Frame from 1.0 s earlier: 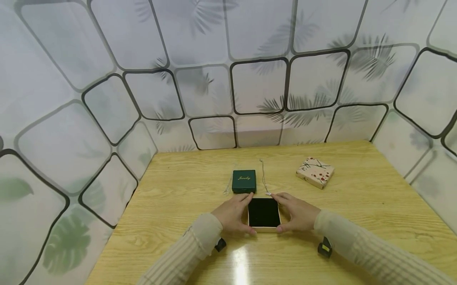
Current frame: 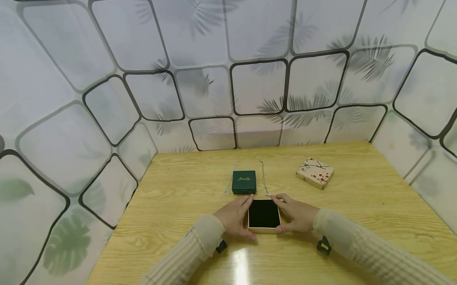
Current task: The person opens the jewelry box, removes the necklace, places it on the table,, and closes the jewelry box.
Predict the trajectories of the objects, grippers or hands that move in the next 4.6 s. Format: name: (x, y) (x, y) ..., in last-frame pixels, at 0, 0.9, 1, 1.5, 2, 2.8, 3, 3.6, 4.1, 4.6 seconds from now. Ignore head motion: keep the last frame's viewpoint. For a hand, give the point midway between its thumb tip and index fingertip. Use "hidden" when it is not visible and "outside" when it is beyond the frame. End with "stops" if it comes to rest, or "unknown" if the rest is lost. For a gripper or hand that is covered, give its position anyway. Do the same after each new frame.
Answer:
floral jewelry box lid: (316, 173) (316, 173) (316, 173) (316, 173) (316, 173) (314, 172) (314, 172) (314, 172) (310, 172) (301, 172)
right hand: (272, 211) (290, 184) (296, 180) (314, 171) (320, 171) (322, 175) (322, 175) (321, 176) (317, 175) (308, 175)

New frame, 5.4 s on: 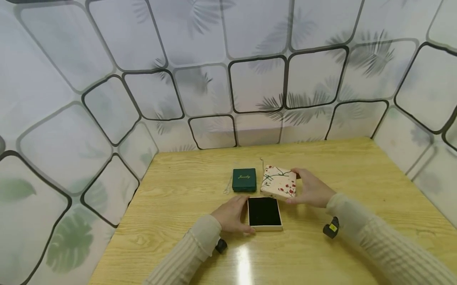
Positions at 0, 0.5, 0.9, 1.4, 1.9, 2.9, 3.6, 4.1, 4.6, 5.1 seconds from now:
floral jewelry box lid: (279, 182) (272, 192) (267, 204) (266, 206) (267, 208) (265, 211) (265, 213) stops
right hand: (288, 184) (280, 193) (275, 202) (274, 204) (274, 205) (272, 207) (272, 210) stops

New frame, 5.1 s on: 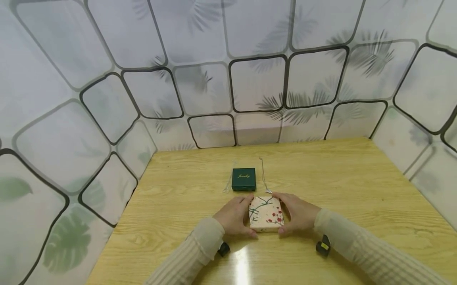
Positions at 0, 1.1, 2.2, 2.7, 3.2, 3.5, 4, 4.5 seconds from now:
floral jewelry box lid: (266, 214) (293, 207) (291, 187) (286, 180) (285, 177) (285, 176) (285, 177) hidden
left hand: (255, 213) (279, 208) (279, 195) (273, 187) stops
right hand: (274, 210) (300, 204) (297, 186) (291, 178) stops

